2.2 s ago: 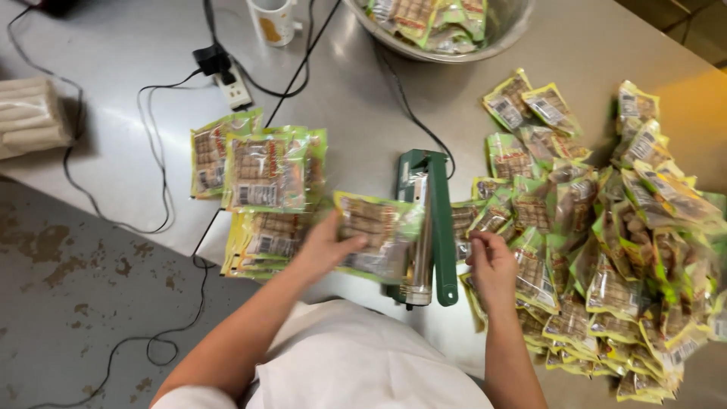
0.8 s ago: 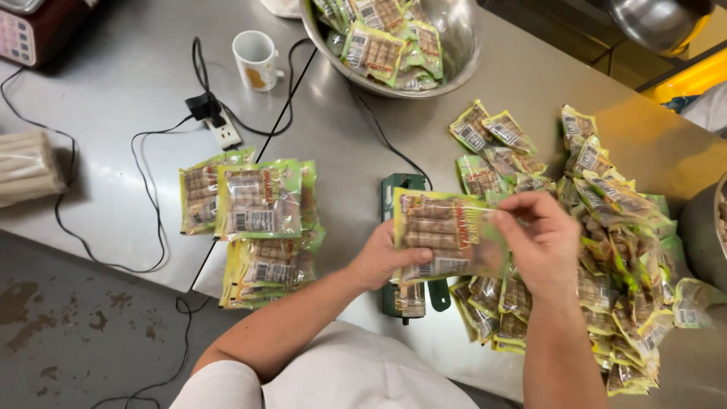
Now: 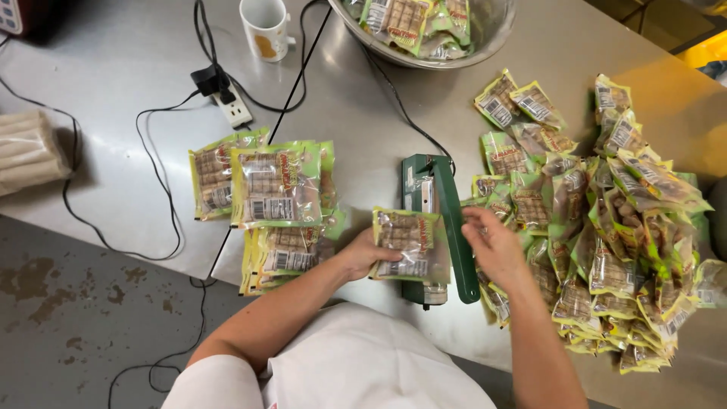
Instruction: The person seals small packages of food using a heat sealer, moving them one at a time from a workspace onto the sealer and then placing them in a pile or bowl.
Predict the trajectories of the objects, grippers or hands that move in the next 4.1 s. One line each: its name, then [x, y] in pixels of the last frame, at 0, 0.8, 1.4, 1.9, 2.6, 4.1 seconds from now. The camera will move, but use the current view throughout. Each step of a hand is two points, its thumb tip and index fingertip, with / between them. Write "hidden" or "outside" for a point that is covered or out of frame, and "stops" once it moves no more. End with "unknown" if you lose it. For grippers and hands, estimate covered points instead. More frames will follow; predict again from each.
green heat sealer: [435, 227] [430, 218] [429, 217] [433, 222] [440, 242] [439, 221]
green and yellow snack packet: [409, 245] [407, 236] [406, 235] [406, 230] [295, 187] [299, 169]
green and yellow snack packet: hidden hidden hidden hidden [532, 208] [418, 242]
left hand: [404, 262]/[403, 235] [413, 249]/[406, 221] [411, 251]/[403, 227] [410, 245]/[400, 223] [321, 209]/[263, 152] [413, 260]/[412, 244]
right hand: [464, 228]/[463, 212] [454, 240]/[455, 222] [455, 240]/[454, 224] [454, 238]/[453, 223] [532, 237]/[529, 235] [478, 239]/[475, 215]

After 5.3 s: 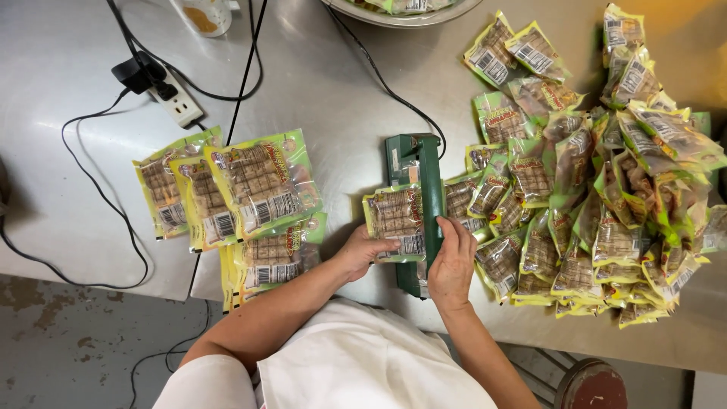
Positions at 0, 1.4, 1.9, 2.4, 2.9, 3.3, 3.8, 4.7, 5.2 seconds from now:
green heat sealer: [420, 214] [429, 240] [429, 240] [429, 234] [426, 218] stops
green and yellow snack packet: [399, 224] [265, 185] [264, 183] [264, 183] [264, 183] [264, 183] [264, 183] hidden hidden
green and yellow snack packet: hidden [557, 156] [408, 249] [416, 237] [401, 230] [399, 228] [399, 228] [239, 231] [271, 184]
stack of green and yellow snack packets: [204, 193] [204, 193] [204, 193] [204, 193] [204, 193] [204, 193] [204, 193] [204, 193] [221, 188]
left hand: [406, 245]/[399, 229] [276, 224]/[224, 180] [332, 212]/[399, 219] [417, 240]/[409, 225] [406, 231]/[399, 215] [407, 229]/[401, 215] [407, 229]/[400, 217] [249, 253]/[223, 230] [180, 204]/[166, 193]
right hand: [448, 242]/[439, 218] [529, 150]/[529, 153] [485, 224]/[480, 226] [463, 241]/[463, 214] [448, 242]/[450, 226] [447, 241]/[450, 220] [446, 240]/[449, 219] [350, 242]/[348, 228] [268, 185]/[300, 164]

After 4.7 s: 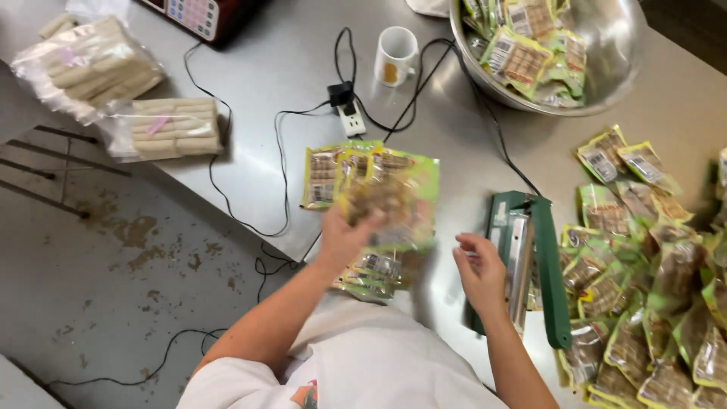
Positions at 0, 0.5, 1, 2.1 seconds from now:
green and yellow snack packet: [391, 200] [405, 186] [410, 195] [572, 35]
stack of green and yellow snack packets: [344, 173] [360, 181] [372, 186] outside
left hand: [393, 218]/[378, 197] [346, 174]/[325, 170] [365, 177]/[356, 159] [466, 88]/[476, 72]
right hand: [456, 249]/[459, 237] [408, 183]/[424, 184] [411, 199]/[406, 188] [546, 97]/[578, 83]

